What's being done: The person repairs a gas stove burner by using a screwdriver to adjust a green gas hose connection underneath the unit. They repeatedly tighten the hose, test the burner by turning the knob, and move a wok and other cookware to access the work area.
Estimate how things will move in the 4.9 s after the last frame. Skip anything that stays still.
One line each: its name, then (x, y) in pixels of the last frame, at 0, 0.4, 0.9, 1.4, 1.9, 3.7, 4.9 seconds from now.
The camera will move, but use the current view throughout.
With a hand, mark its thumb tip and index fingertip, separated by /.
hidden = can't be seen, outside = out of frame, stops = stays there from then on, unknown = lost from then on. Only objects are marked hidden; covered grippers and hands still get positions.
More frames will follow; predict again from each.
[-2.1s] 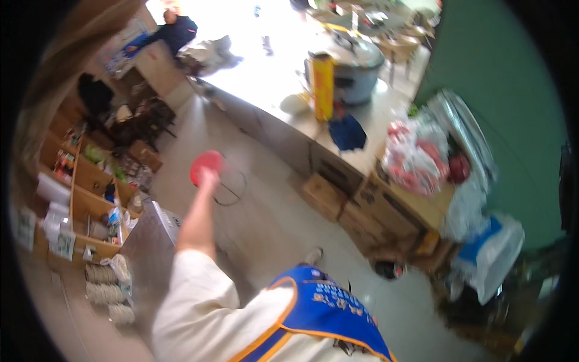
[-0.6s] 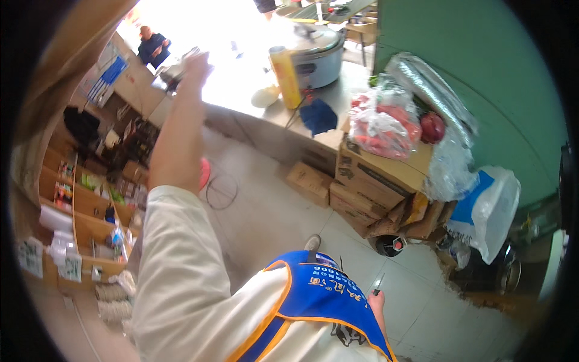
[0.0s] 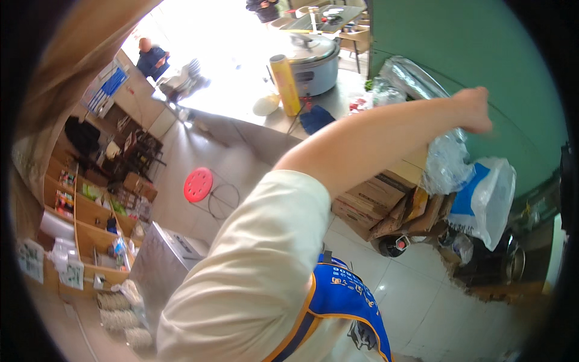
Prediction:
green and yellow screwdriver: hidden hidden hidden hidden hidden (402, 297) (521, 329)
left hand: (483, 126)/(475, 101) (517, 160)/(515, 153) (555, 214)/(561, 208) unknown
right hand: (367, 305)/(369, 304) (366, 313)/(368, 312) (367, 317)/(371, 316) (363, 311)/(365, 311) (374, 300)/(375, 300) (396, 298)/(396, 298) (519, 329)/(522, 326)

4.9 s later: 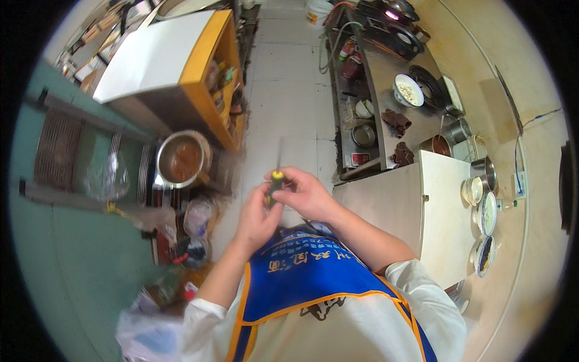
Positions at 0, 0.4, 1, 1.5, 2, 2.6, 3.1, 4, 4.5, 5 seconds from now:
green and yellow screwdriver: (276, 179) (267, 101) (279, 28) (301, 0) (319, 3) (331, 13) (320, 26) (314, 24) (306, 21) (304, 22)
black stove knob: hidden (376, 24) (376, 24) (376, 24) (376, 24) (376, 24) (376, 24) (376, 33) stops
left hand: (281, 203)/(272, 184) (268, 113)/(271, 107) (281, 32)/(280, 35) (301, 0)/(299, 3) (316, 2)/(315, 3) (329, 11)/(328, 14) (319, 24)/(317, 27) (311, 23)/(310, 25) (304, 19)/(302, 22) (302, 20)/(300, 23)
right hand: (276, 197)/(268, 179) (314, 107)/(312, 111) (316, 42)/(314, 51) (329, 18)/(327, 20) (349, 41)/(350, 45) (356, 38)/(360, 41) (347, 27)/(348, 29) (373, 37)/(374, 40) stops

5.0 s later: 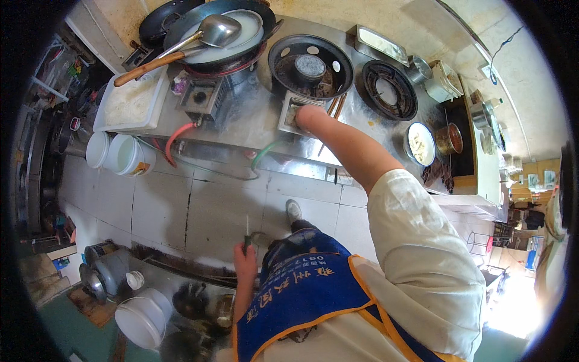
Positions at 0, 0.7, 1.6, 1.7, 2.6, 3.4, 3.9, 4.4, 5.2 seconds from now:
green and yellow screwdriver: (247, 239) (251, 238) (251, 240) (251, 240) (260, 225) (286, 174) (289, 167) (291, 172) (288, 183)
green gas hose: (264, 151) (264, 151) (264, 151) (264, 151) (264, 151) (259, 158) (256, 155) (261, 156) (248, 171)
left hand: (250, 247)/(246, 245) (254, 246)/(250, 244) (253, 247)/(250, 245) (254, 248)/(250, 245) (264, 229)/(256, 227) (290, 183)/(283, 180) (294, 175)/(287, 172) (296, 181)/(290, 179) (294, 191)/(287, 188)
right hand: (302, 123)/(305, 124) (302, 126)/(302, 125) (299, 125)/(300, 126) (299, 125)/(300, 126) (302, 118)/(308, 117) (271, 147)/(263, 143) (271, 143)/(266, 140) (275, 147)/(269, 140) (255, 163)/(265, 156)

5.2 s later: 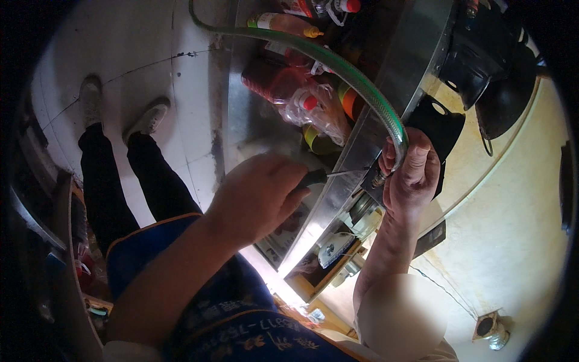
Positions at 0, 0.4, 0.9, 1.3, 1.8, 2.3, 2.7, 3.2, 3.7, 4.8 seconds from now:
green and yellow screwdriver: (316, 177) (324, 176) (328, 169) (324, 158) (319, 164) (316, 166) (318, 159) (316, 161) (296, 148) outside
green gas hose: (353, 77) (354, 75) (357, 80) (357, 78) (352, 87) (352, 88) (352, 90) (344, 96) (316, 104) (474, 118)
left hand: (300, 193)/(300, 174) (309, 192)/(311, 172) (306, 179)/(313, 164) (314, 172)/(313, 154) (309, 178)/(297, 159) (305, 174)/(295, 158) (301, 145)/(290, 149) (291, 140)/(278, 164) (266, 146)/(270, 154) unknown
right hand: (424, 144)/(394, 132) (426, 147)/(394, 137) (425, 149)/(395, 140) (429, 155)/(394, 140) (425, 157)/(392, 137) (424, 150)/(392, 136) (425, 151)/(392, 139) (419, 150)/(388, 140) (369, 148)/(371, 143) outside

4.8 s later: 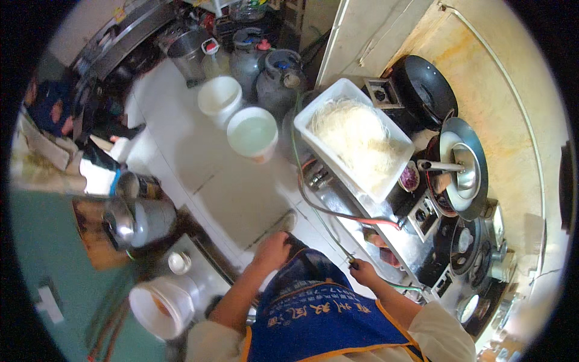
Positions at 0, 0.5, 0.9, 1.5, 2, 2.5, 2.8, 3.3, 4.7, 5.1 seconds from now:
green and yellow screwdriver: (352, 262) (339, 274) (314, 273) (265, 269) (251, 266) (249, 249) (247, 248) (249, 244) (263, 262) (300, 268)
left hand: (288, 247)/(285, 241) (264, 99)/(259, 104) (289, 72)/(282, 79) (286, 75)/(279, 78) (284, 81)/(281, 79) (274, 80)/(274, 74) (276, 79)/(277, 76) (280, 78)/(283, 77) (285, 69)/(286, 55) (246, 157)/(242, 153)
right hand: (350, 271)/(350, 266) (331, 284)/(334, 288) (274, 296)/(275, 299) (252, 265)/(259, 275) (234, 262)/(238, 273) (239, 247)/(240, 256) (239, 243)/(242, 254) (239, 241)/(241, 250) (256, 255)/(256, 265) (295, 267)/(295, 270)

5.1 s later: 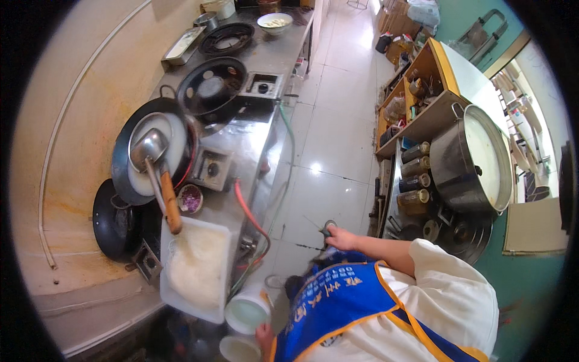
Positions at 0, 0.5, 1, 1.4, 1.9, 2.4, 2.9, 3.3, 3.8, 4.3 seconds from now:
green and yellow screwdriver: (325, 232) (302, 185) (316, 112) (274, 74) (265, 81) (265, 81) (265, 81) (263, 78) (317, 94) (313, 116)
left hand: (268, 321)/(267, 324) (310, 179)/(308, 182) (301, 130)/(290, 127) (284, 126)/(275, 130) (284, 126)/(277, 132) (282, 122)/(276, 130) (282, 125)/(280, 134) (286, 124)/(275, 126) (324, 102)/(317, 109) (322, 113)/(318, 118)
right hand: (326, 241)/(329, 237) (320, 190)/(311, 181) (313, 107)/(314, 108) (278, 72)/(280, 71) (273, 87)/(280, 89) (270, 86)/(279, 89) (272, 86)/(280, 89) (268, 81)/(275, 75) (323, 96)/(316, 96) (279, 94)/(281, 101)

